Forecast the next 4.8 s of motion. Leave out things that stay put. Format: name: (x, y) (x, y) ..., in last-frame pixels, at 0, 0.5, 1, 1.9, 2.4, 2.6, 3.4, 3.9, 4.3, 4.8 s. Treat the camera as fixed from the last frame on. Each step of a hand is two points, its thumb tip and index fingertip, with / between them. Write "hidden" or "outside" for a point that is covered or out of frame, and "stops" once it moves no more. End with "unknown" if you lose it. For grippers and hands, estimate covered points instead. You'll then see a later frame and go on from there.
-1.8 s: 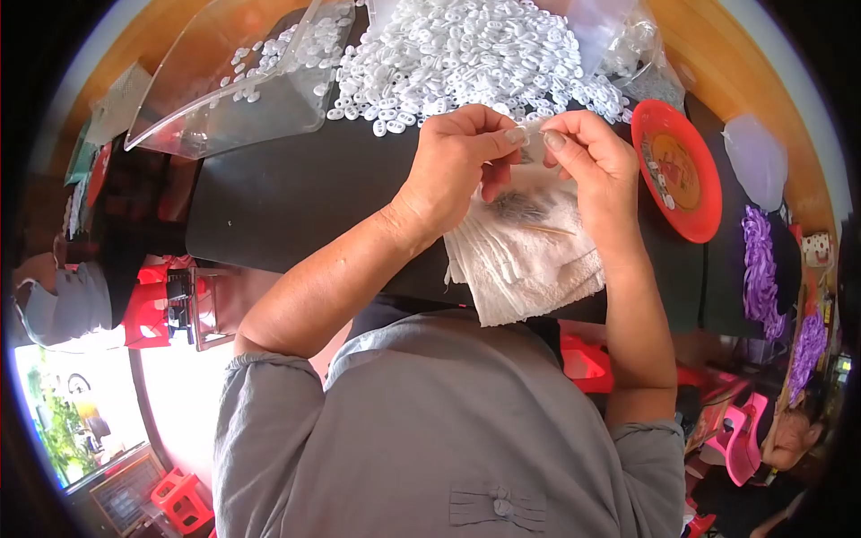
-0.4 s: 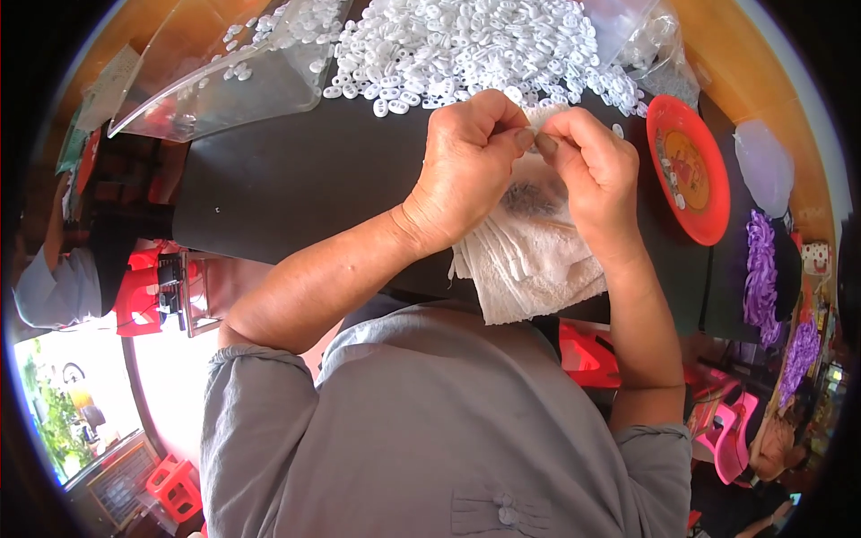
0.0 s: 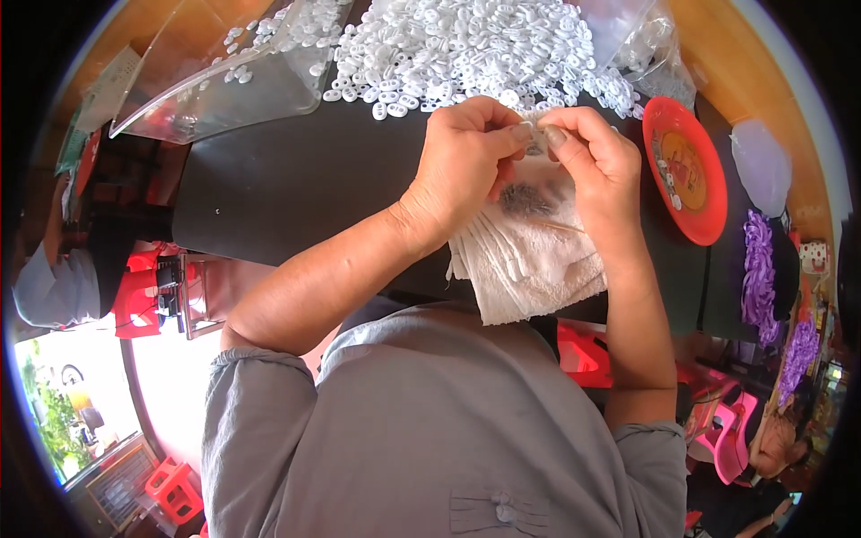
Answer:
small white oval plastic piece: (616, 132) (616, 132) (616, 132) hidden hidden (599, 124) (560, 119) (549, 114) stops
left hand: (525, 131)/(523, 139) (530, 132)/(527, 141) (523, 132)/(522, 137) (528, 132)/(524, 141) (526, 129)/(520, 138) (524, 129)/(520, 138) (526, 128)/(523, 137) (521, 115)/(518, 123) (519, 118)/(517, 125) (541, 128)/(535, 123)
right hand: (551, 131)/(547, 130) (550, 132)/(555, 132) (539, 135)/(540, 137) (611, 130)/(614, 126) (613, 135)/(609, 124) (603, 129)/(597, 112) (568, 116)/(559, 121) (558, 112)/(548, 115) (558, 115)/(547, 118) (568, 116)/(554, 122)

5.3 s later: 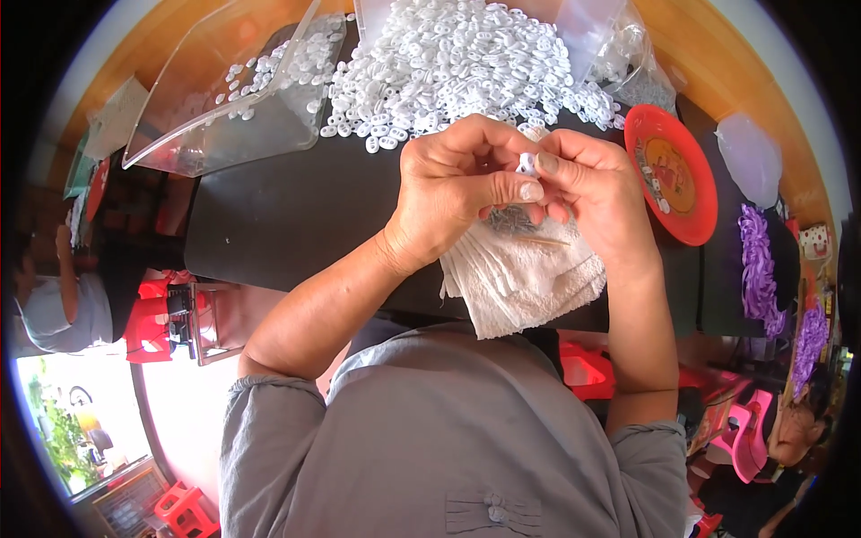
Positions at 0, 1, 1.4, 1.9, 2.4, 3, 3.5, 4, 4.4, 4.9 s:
left hand: (533, 181)/(528, 153) (529, 164)/(515, 146) (184, 6)/(190, 2) (475, 161)/(480, 155) (487, 161)/(482, 155) (509, 146)/(514, 159) (496, 161)/(498, 174) (452, 107)/(445, 102) (451, 114)/(442, 107) (467, 117)/(460, 110)
right hand: (542, 154)/(526, 165) (536, 147)/(520, 168) (562, 122)/(545, 136) (532, 140)/(531, 139) (531, 146)/(535, 143) (530, 156)/(530, 147) (516, 169)/(517, 162) (523, 160)/(521, 157) (526, 156)/(524, 156) (532, 154)/(530, 151)

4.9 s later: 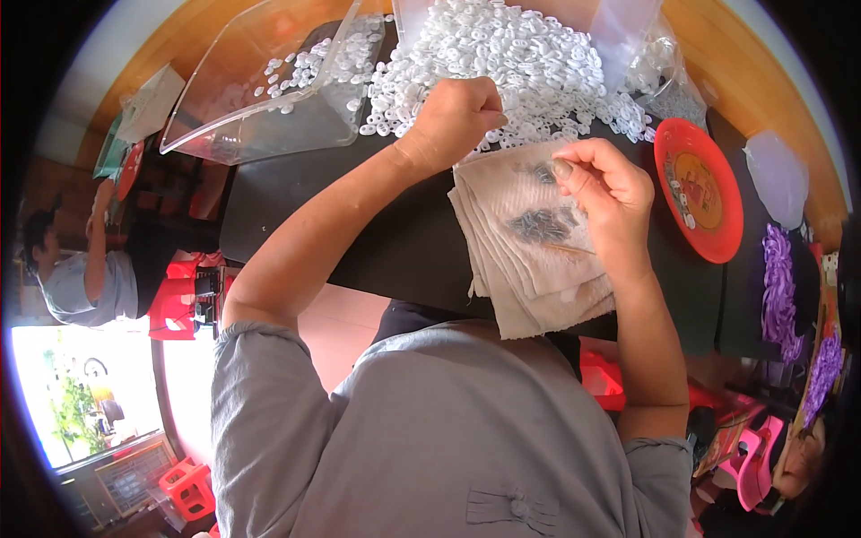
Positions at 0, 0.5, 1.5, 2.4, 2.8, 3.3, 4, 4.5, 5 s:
small white oval plastic piece: hidden (537, 132) hidden (550, 156) (545, 162) (540, 167) (548, 161) stops
left hand: (500, 122)/(494, 115) (528, 149)/(523, 144) (500, 144)/(510, 137) (544, 151)/(540, 160) (543, 159)/(539, 165) stops
right hand: (561, 162)/(559, 160) (548, 157)/(543, 147) (531, 147)/(537, 150) (567, 153)/(564, 149) (561, 158)/(559, 155) (549, 161)/(546, 162) (563, 159)/(564, 158) (553, 160)/(548, 167) (561, 160)/(558, 161)

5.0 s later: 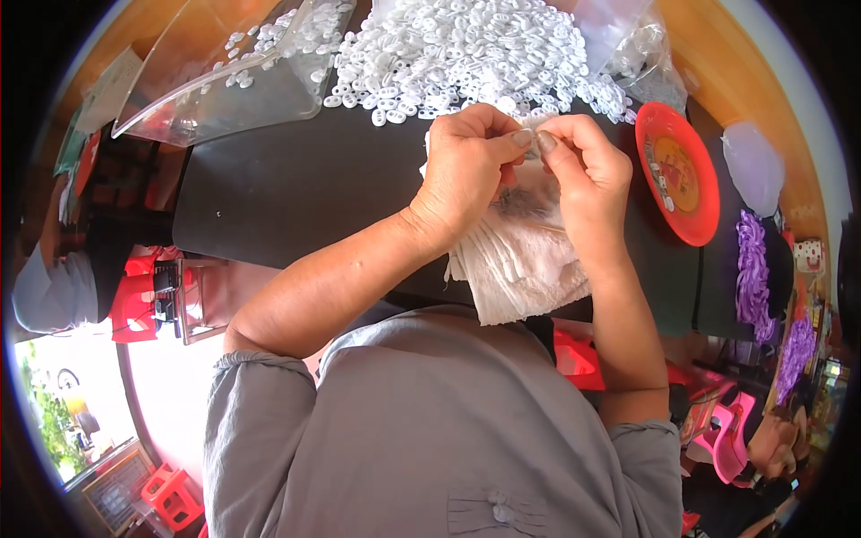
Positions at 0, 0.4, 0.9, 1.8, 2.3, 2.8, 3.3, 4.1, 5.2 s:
small white oval plastic piece: (530, 136) (531, 139) (531, 140) hidden hidden hidden (496, 102) hidden hidden
small white oval plastic piece: hidden hidden hidden hidden hidden (535, 152) (535, 152) (540, 154) (561, 139)
left hand: (526, 134)/(521, 142) (527, 138)/(522, 143) (531, 141)/(526, 146) (487, 84)/(485, 92) (485, 86)/(482, 92) (499, 97)/(497, 103) (511, 103)/(509, 109) (511, 106)/(505, 112) (513, 114)/(511, 120)
right hand: (549, 137)/(546, 138) (551, 140)/(551, 137) (546, 151)/(545, 150) (513, 101)/(521, 95) (524, 103)/(527, 98) (580, 194)/(569, 177) (562, 496)/(528, 474) (548, 151)/(554, 141) (564, 145)/(562, 145)

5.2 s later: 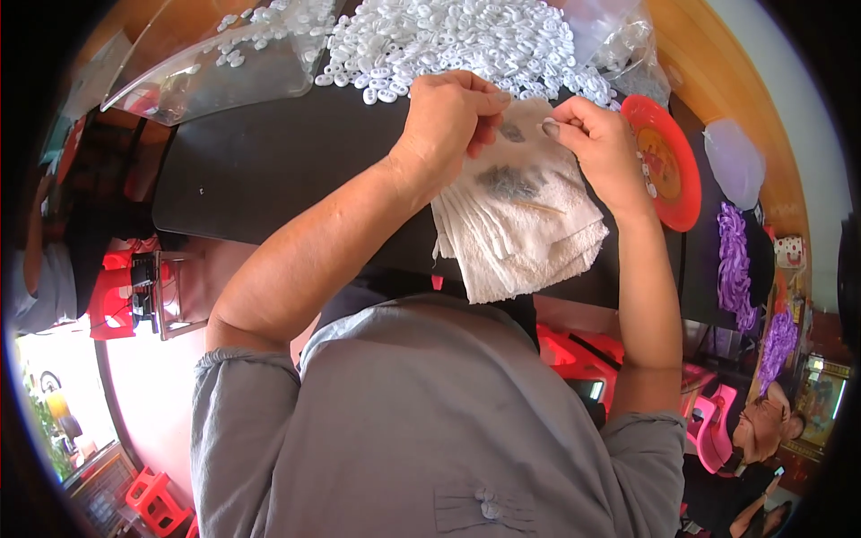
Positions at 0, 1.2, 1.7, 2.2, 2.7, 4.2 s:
small white oval plastic piece: (549, 125) (540, 110) (540, 112) (529, 115) (531, 120) (541, 104)
left hand: (504, 98)/(501, 105) (513, 106)/(513, 112) (510, 106)/(510, 115) (511, 106)/(512, 117) (521, 117)/(517, 125) (517, 107)/(513, 116)
right hand: (551, 131)/(550, 131) (548, 109)/(540, 110) (550, 110)/(546, 106) (542, 118)/(535, 110) (542, 124)/(538, 120) (548, 112)/(545, 89)

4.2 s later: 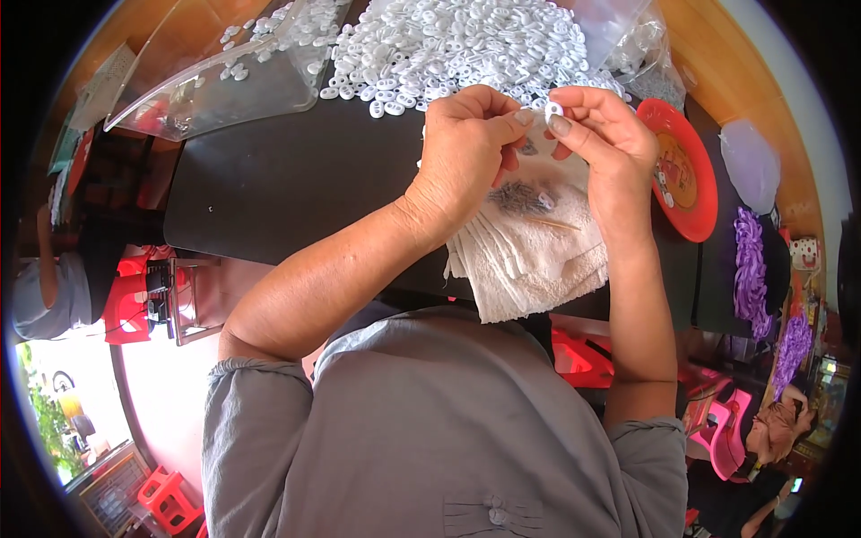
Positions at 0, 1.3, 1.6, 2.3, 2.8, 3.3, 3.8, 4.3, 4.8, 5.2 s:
small white oval plastic piece: (530, 116) (532, 118) (535, 119) (542, 121) (554, 137) (553, 147) (548, 148) (551, 120) (541, 124) (539, 124)
small white oval plastic piece: (553, 112) (541, 112) (542, 113) (547, 116) (558, 134) (554, 144) (550, 146) (552, 116) (548, 120) (572, 115)
right hand: (561, 121)/(556, 96) (557, 109)/(544, 99) (562, 109)/(548, 113) (560, 113)/(547, 123) (573, 127)/(561, 142) (571, 134)/(553, 152) (569, 136)/(548, 149) (569, 117)/(560, 131) (555, 125)/(548, 120) (584, 111)/(570, 112)

